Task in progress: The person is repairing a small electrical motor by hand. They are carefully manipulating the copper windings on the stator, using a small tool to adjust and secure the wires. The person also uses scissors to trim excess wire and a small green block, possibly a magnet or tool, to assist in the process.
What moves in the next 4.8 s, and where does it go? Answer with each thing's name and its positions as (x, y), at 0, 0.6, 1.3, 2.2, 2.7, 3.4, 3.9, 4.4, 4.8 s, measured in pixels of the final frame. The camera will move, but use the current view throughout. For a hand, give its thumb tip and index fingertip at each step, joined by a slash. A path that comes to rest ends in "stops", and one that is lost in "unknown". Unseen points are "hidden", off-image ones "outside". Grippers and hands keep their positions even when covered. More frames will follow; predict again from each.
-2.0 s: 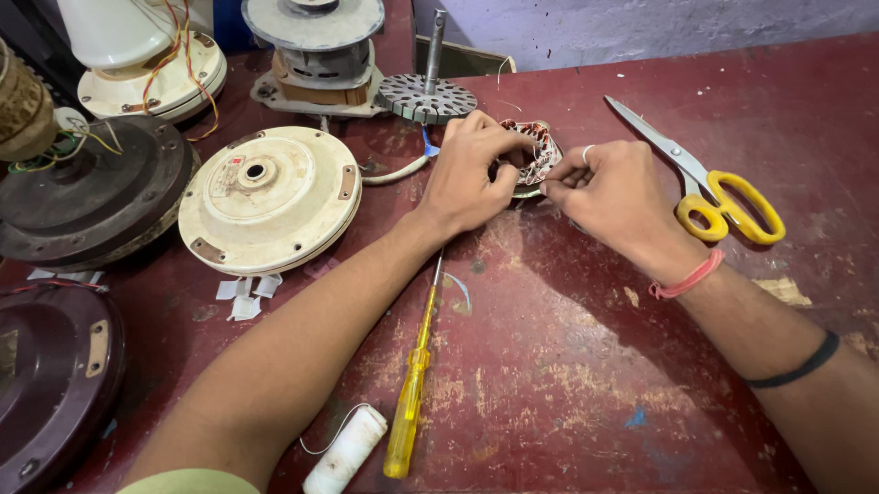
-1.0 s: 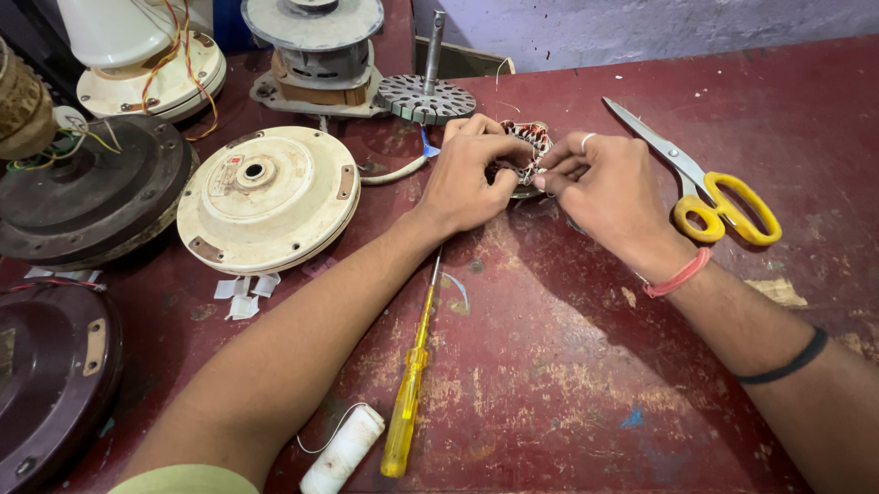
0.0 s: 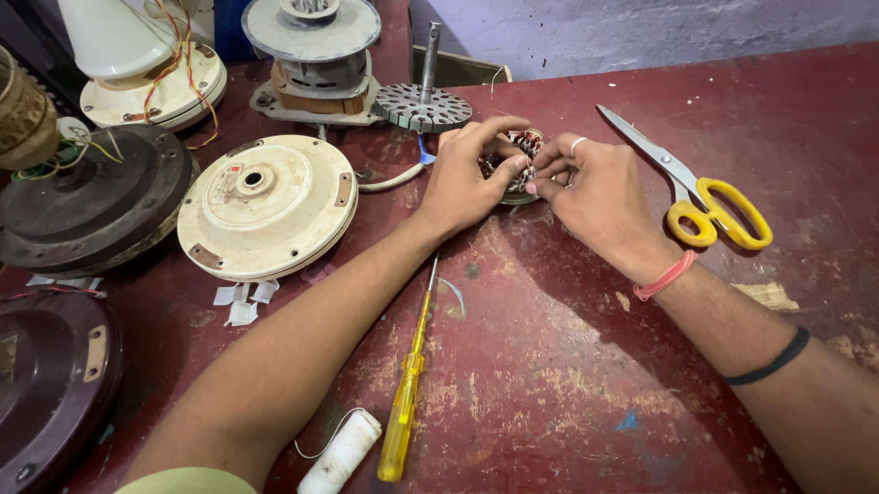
thin white sleeved lead wire: hidden (534, 178) (544, 182) (557, 175) (533, 158) (531, 166) (533, 169) (535, 172) (537, 163)
left hand: (521, 163)/(524, 129) (504, 155)/(515, 122) (488, 151)/(496, 130) (489, 149)/(497, 131) (511, 154)/(516, 136) (502, 174)/(526, 133) (514, 172)/(526, 156) (516, 163)/(517, 155) (504, 175)/(506, 165)
right hand: (535, 183)/(538, 167) (541, 183)/(538, 168) (551, 186)/(554, 168) (572, 169)/(564, 158) (536, 178)/(530, 121) (537, 180)/(535, 149) (530, 192)/(539, 146) (541, 186)/(542, 150) (547, 158)/(549, 153)

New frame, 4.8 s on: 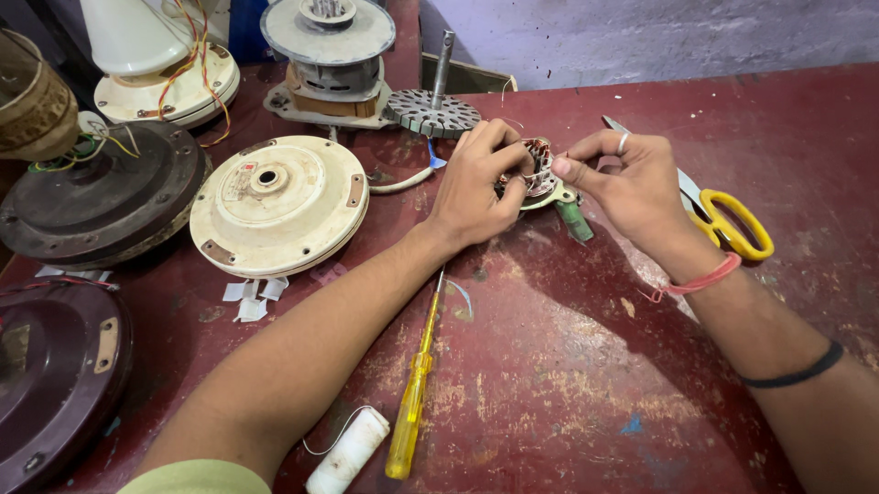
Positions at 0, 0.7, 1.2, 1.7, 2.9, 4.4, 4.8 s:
thin white sleeved lead wire: (547, 170) (551, 173) (506, 243) (525, 246) (520, 282) (449, 295) (456, 278)
left hand: (515, 181)/(517, 171) (514, 192)/(510, 181) (514, 184)/(530, 168) (535, 184)/(541, 161) (530, 177)/(518, 159) (520, 171)/(523, 159) (528, 184)/(528, 175)
right hand: (557, 166)/(560, 161) (574, 151)/(577, 160) (487, 329)/(478, 328) (478, 335)/(461, 332) (443, 463)/(450, 449) (536, 205)/(541, 199) (482, 283)/(496, 273)

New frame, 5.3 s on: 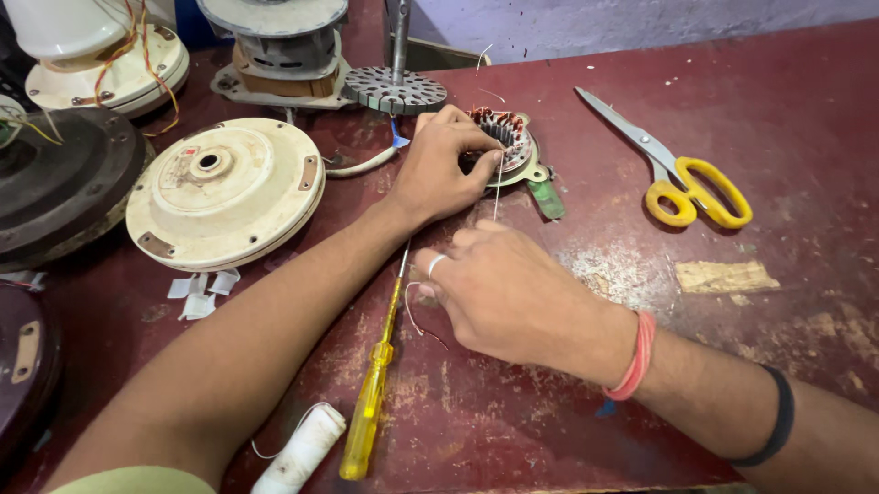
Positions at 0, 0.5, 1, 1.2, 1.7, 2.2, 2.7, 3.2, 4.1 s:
thin white sleeved lead wire: (496, 209) (515, 191) (501, 176) (505, 206) (499, 188) (492, 193) (506, 250) (520, 309) (520, 309)
left hand: (496, 160)/(496, 152) (498, 154)/(495, 149) (504, 175)/(505, 161) (505, 176)/(503, 165) (496, 160)/(495, 149) (493, 157)/(493, 150) (476, 154)/(494, 144) (490, 160)/(494, 150) (458, 130)/(468, 108)
right hand: (435, 294)/(440, 279) (524, 204)/(545, 220) (441, 270)/(454, 259) (444, 278)/(456, 276) (443, 259)/(455, 261) (440, 269)/(444, 262) (417, 335)/(464, 310) (542, 171)/(530, 122) (534, 162)/(524, 125)

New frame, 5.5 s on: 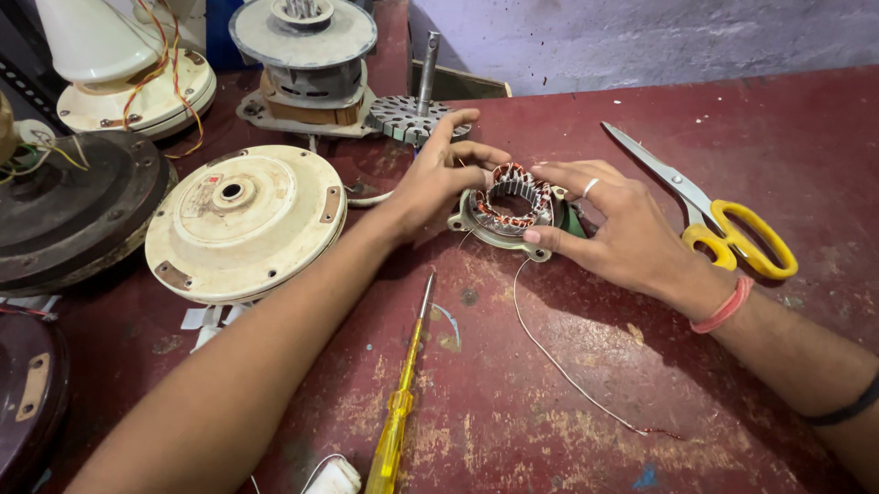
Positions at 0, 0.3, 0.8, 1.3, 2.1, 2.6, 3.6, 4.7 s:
left hand: (489, 177)/(478, 111) (510, 236)/(493, 117) (507, 231)/(499, 136) (508, 231)/(506, 143) (513, 224)/(502, 138) (500, 197)/(497, 132) (496, 193)/(504, 145) (464, 118)/(478, 108)
right hand: (530, 240)/(535, 169) (526, 244)/(528, 168) (522, 232)/(538, 152) (528, 222)/(547, 171) (522, 222)/(544, 169) (547, 211)/(547, 158) (524, 222)/(510, 213) (512, 250)/(496, 232)

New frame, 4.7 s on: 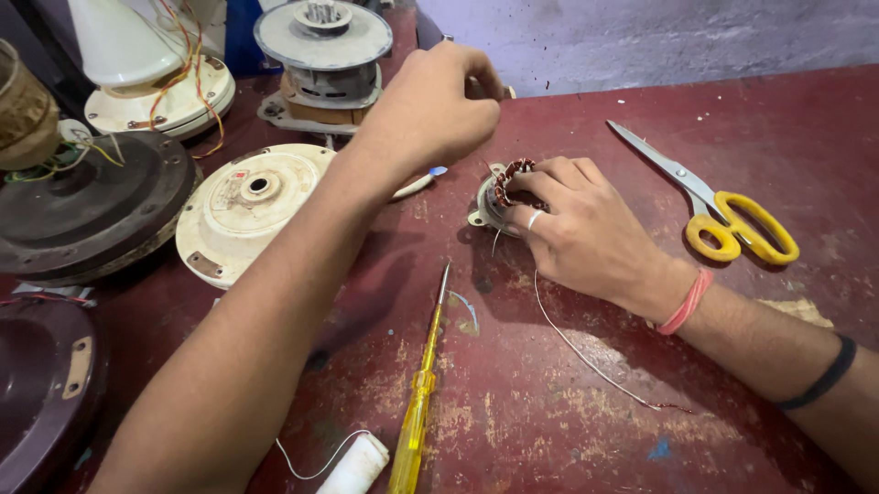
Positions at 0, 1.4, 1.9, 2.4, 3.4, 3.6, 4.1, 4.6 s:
small motor stator with copper windings: (516, 198) (535, 204) (514, 202) (546, 196) (545, 197) (540, 197) (537, 195) (545, 196)
left hand: (478, 106)/(489, 97) (518, 193)/(504, 198) (450, 212)/(434, 196) (523, 214)/(519, 118) (507, 183)/(524, 117) (494, 161)/(507, 91) (406, 27)/(405, 21) (521, 198)/(494, 214)
right hand: (523, 231)/(508, 214) (614, 169)/(603, 157) (521, 234)/(524, 206) (569, 216)/(562, 191) (592, 189)/(592, 172) (573, 211)/(567, 193) stops

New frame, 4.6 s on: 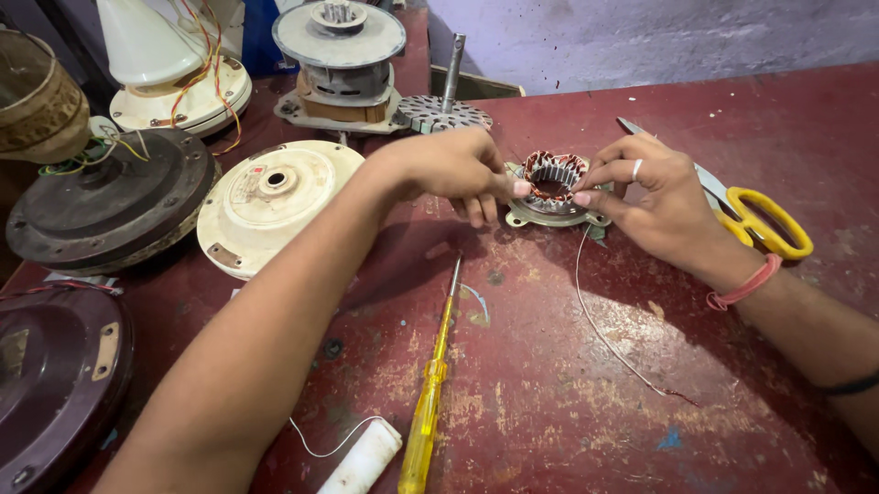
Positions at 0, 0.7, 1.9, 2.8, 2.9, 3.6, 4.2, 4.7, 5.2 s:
yellow-handled scissors: (716, 188) (716, 188) (716, 188) (700, 197) (700, 199) (671, 187) (683, 162) (715, 167) (711, 168)
left hand: (529, 191)/(503, 207) (548, 174)/(515, 209) (486, 153)/(467, 165) (542, 164)/(531, 167) stops
right hand: (576, 202)/(576, 187) (579, 204)/(570, 186) (620, 184)/(604, 165) (658, 186)/(677, 180) (661, 176)/(679, 170) (656, 158)/(639, 160) (640, 154)/(651, 148) (653, 138)/(644, 150) (634, 147)/(636, 155)

